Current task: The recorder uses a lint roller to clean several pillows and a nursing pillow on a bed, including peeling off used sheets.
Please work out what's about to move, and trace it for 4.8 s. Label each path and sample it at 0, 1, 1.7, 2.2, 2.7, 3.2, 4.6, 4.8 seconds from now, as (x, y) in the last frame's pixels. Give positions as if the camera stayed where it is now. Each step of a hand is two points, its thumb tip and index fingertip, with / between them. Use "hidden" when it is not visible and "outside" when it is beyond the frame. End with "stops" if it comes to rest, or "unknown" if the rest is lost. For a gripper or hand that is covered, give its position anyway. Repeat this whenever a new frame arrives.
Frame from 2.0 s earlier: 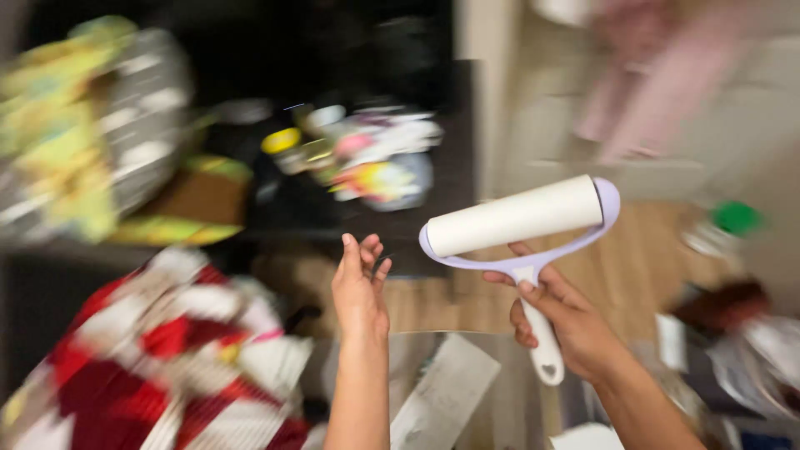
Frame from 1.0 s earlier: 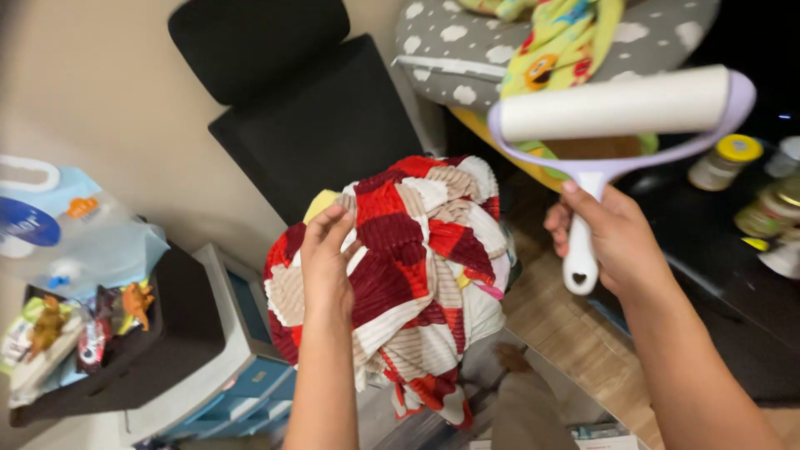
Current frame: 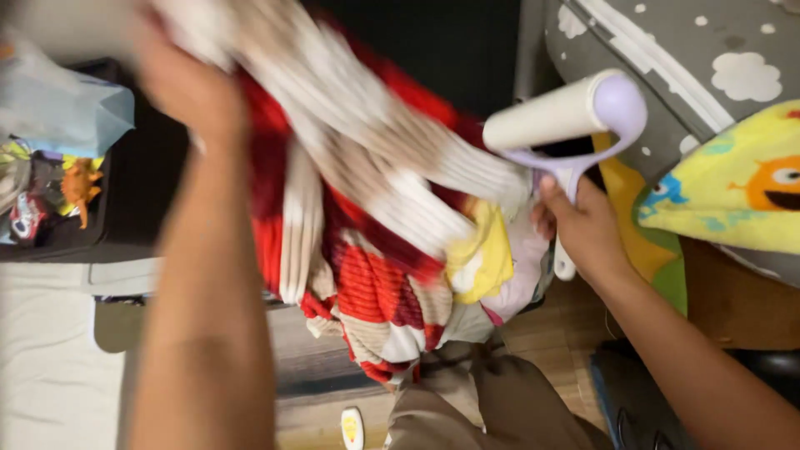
purple and white lint roller: (565, 140) (575, 189) (531, 163) (672, 146) hidden (170, 343) hidden outside
red and white patchwork blanket: (344, 175) (300, 245) (300, 245) (300, 245) (300, 245) hidden hidden hidden
pink Minnie Mouse pillow: (519, 269) (511, 221) (537, 267) hidden hidden hidden outside outside
yellow cloth: (481, 256) (481, 256) (441, 297) outside hidden hidden hidden hidden
left hand: (179, 34)/(150, 5) (521, 263)/(514, 260) (410, 136)/(412, 103) outside unknown
right hand: (546, 180)/(539, 195) (562, 213)/(560, 215) (487, 231)/(522, 201) unknown

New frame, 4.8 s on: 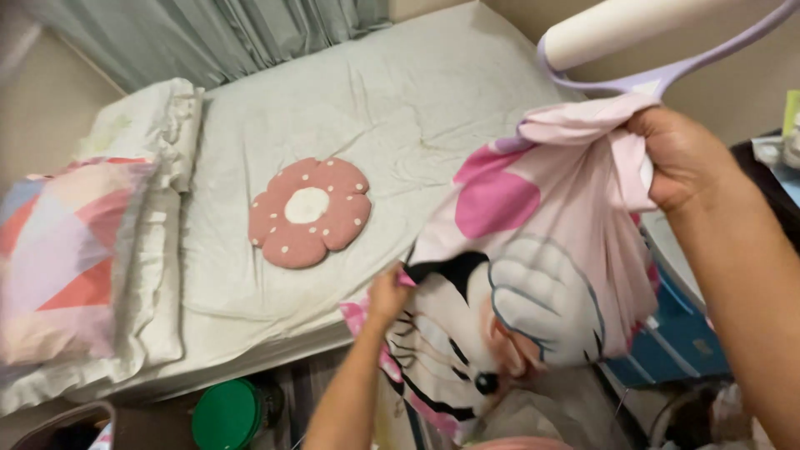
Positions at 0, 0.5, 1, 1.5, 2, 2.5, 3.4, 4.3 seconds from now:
purple and white lint roller: (656, 53) (562, 15) (529, 122) (513, 133) (539, 165) (485, 140) (442, 135) (358, 187)
pink Minnie Mouse pillow: (512, 288) (423, 126) (458, 177) (447, 180) (446, 172) (454, 157) (438, 170) (432, 173)
left hand: (415, 282)/(406, 268) (411, 146)/(413, 131) (416, 203)/(410, 193) (386, 201)/(380, 210) (387, 193)/(381, 191) (445, 176)/(413, 159) (378, 238)/(357, 250) (339, 284)/(344, 281)
right hand: (616, 117)/(590, 107) (569, 40)/(575, 35) (531, 139)/(541, 143) (509, 151)/(521, 149) (547, 179)/(552, 176) (498, 149)/(502, 139) (460, 131)/(453, 123) (373, 184)/(365, 179)

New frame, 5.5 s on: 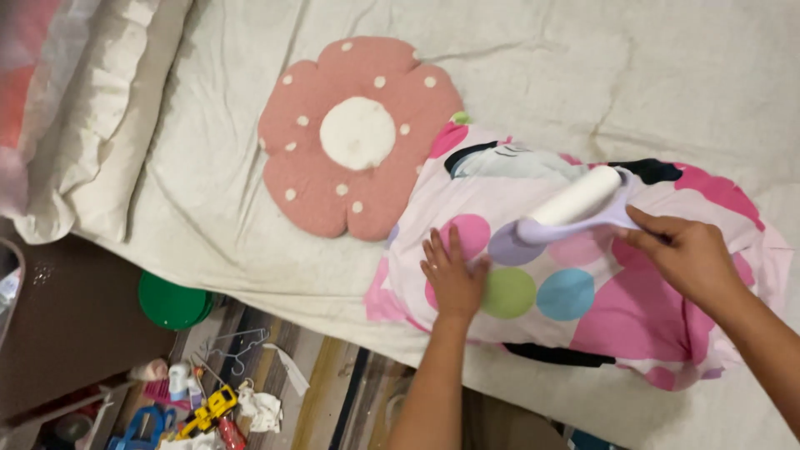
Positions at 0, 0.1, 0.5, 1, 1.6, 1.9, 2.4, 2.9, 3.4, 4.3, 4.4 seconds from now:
purple and white lint roller: (581, 210) (575, 214) (479, 133) (619, 171) outside outside (631, 172) (674, 181) (602, 222) (555, 251) (550, 280)
pink Minnie Mouse pillow: (575, 256) (575, 256) (575, 256) (575, 256) (589, 254) (592, 247) stops
left hand: (476, 255)/(447, 228) (506, 264)/(453, 225) (515, 266)/(457, 224) (539, 267)/(472, 206) outside (611, 297)/(612, 282) (575, 306)/(551, 235) (479, 278)/(451, 239) (443, 285)/(412, 258) (340, 300)/(341, 295) (339, 292)/(340, 288)
right hand: (626, 235)/(628, 211) (623, 231)/(628, 207) (497, 147)/(501, 135) (641, 221)/(657, 189) outside outside (653, 189)/(663, 176) (703, 213)/(712, 188) (634, 254)/(630, 225) (594, 291)/(596, 258) (580, 317)/(576, 283)

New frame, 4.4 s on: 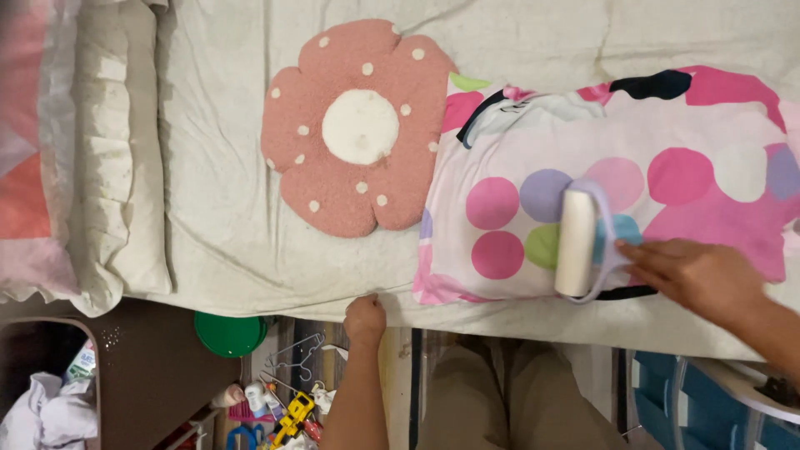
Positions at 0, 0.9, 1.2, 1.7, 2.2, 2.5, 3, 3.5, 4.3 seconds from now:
purple and white lint roller: (589, 244) (652, 188) outside outside outside outside (695, 248) (531, 145) (509, 257)
pink Minnie Mouse pillow: (606, 188) (608, 205) (605, 198) (641, 204) (703, 245) (656, 243) (637, 239) (626, 227) (632, 235)
left hand: (378, 302)/(377, 297) (455, 272)/(469, 291) (466, 252)/(474, 253) (605, 217)/(615, 208) outside/(651, 36) (553, 202)/(534, 163) (471, 258)/(453, 254) (435, 261)/(430, 264) (386, 243)/(388, 242)
right hand: (627, 273)/(616, 241) (681, 232)/(634, 232) outside/(751, 244) (750, 276)/outside outside outside (740, 277)/(737, 250) (549, 165)/(556, 157) (536, 296)/(529, 257)

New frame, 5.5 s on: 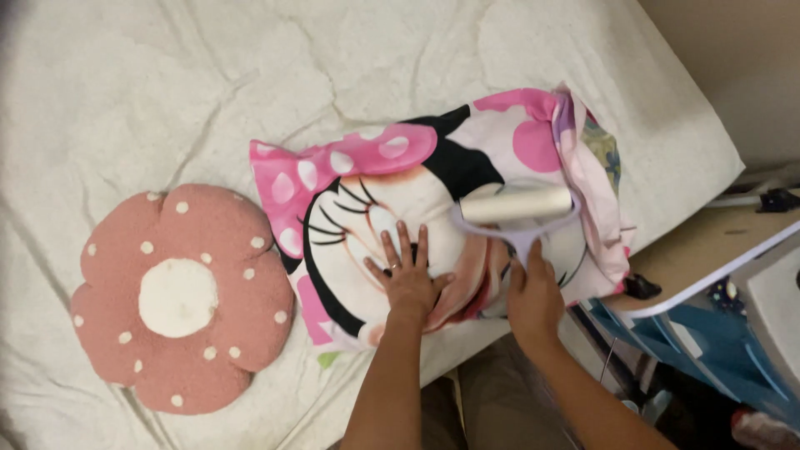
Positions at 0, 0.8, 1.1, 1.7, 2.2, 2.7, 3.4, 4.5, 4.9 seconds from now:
purple and white lint roller: (519, 217) (505, 173) (423, 175) (261, 206) (339, 170) (451, 260) (341, 363) (279, 264) (461, 272)
left hand: (456, 277)/(422, 224) (422, 267)/(340, 239) (425, 273)/(344, 244) (426, 271)/(346, 241) (425, 272)/(347, 245) (348, 341)/(312, 316) (267, 395)/(246, 378) (254, 348)/(235, 331) (339, 287)/(323, 264)
right hand: (514, 264)/(535, 239) (543, 161)/(539, 153) (451, 168)/(451, 161) (276, 206)/(283, 195) (374, 182)/(351, 209) (487, 277)/(476, 244) (366, 369)/(357, 357) (293, 279)/(304, 264) (471, 330)/(490, 300)

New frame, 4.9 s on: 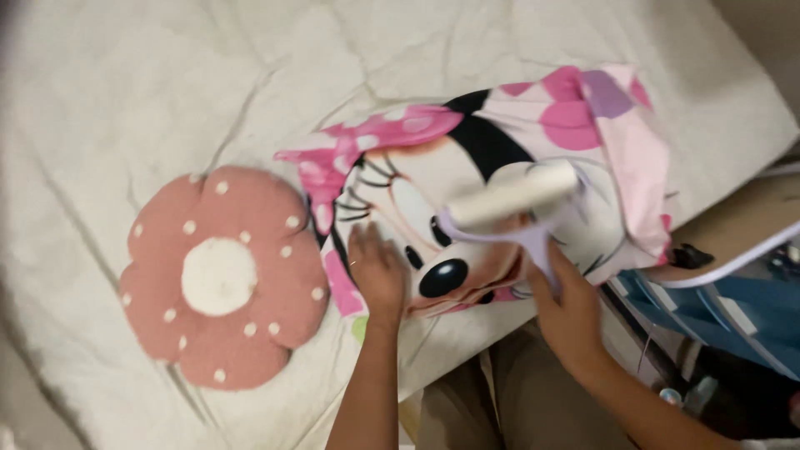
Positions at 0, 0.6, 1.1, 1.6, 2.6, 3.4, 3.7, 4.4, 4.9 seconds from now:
purple and white lint roller: (518, 215) (632, 154) (743, 87) (799, 122) (571, 26) (516, 185) (398, 173) (584, 245) (468, 317)
left hand: (387, 247)/(371, 225) (512, 288)/(482, 205) (517, 289)/(482, 205) (526, 266)/(483, 209) (519, 269)/(477, 207) (414, 270)/(375, 256) (390, 271)/(356, 265) (454, 238)/(445, 202) (347, 313)/(322, 287)
right hand: (530, 271)/(548, 240) (632, 185)/(638, 185) (747, 123)/(736, 130) outside/(793, 198) (593, 63)/(587, 74) (552, 189)/(546, 167) (427, 178)/(426, 156) (636, 266)/(630, 230) (510, 326)/(491, 309)

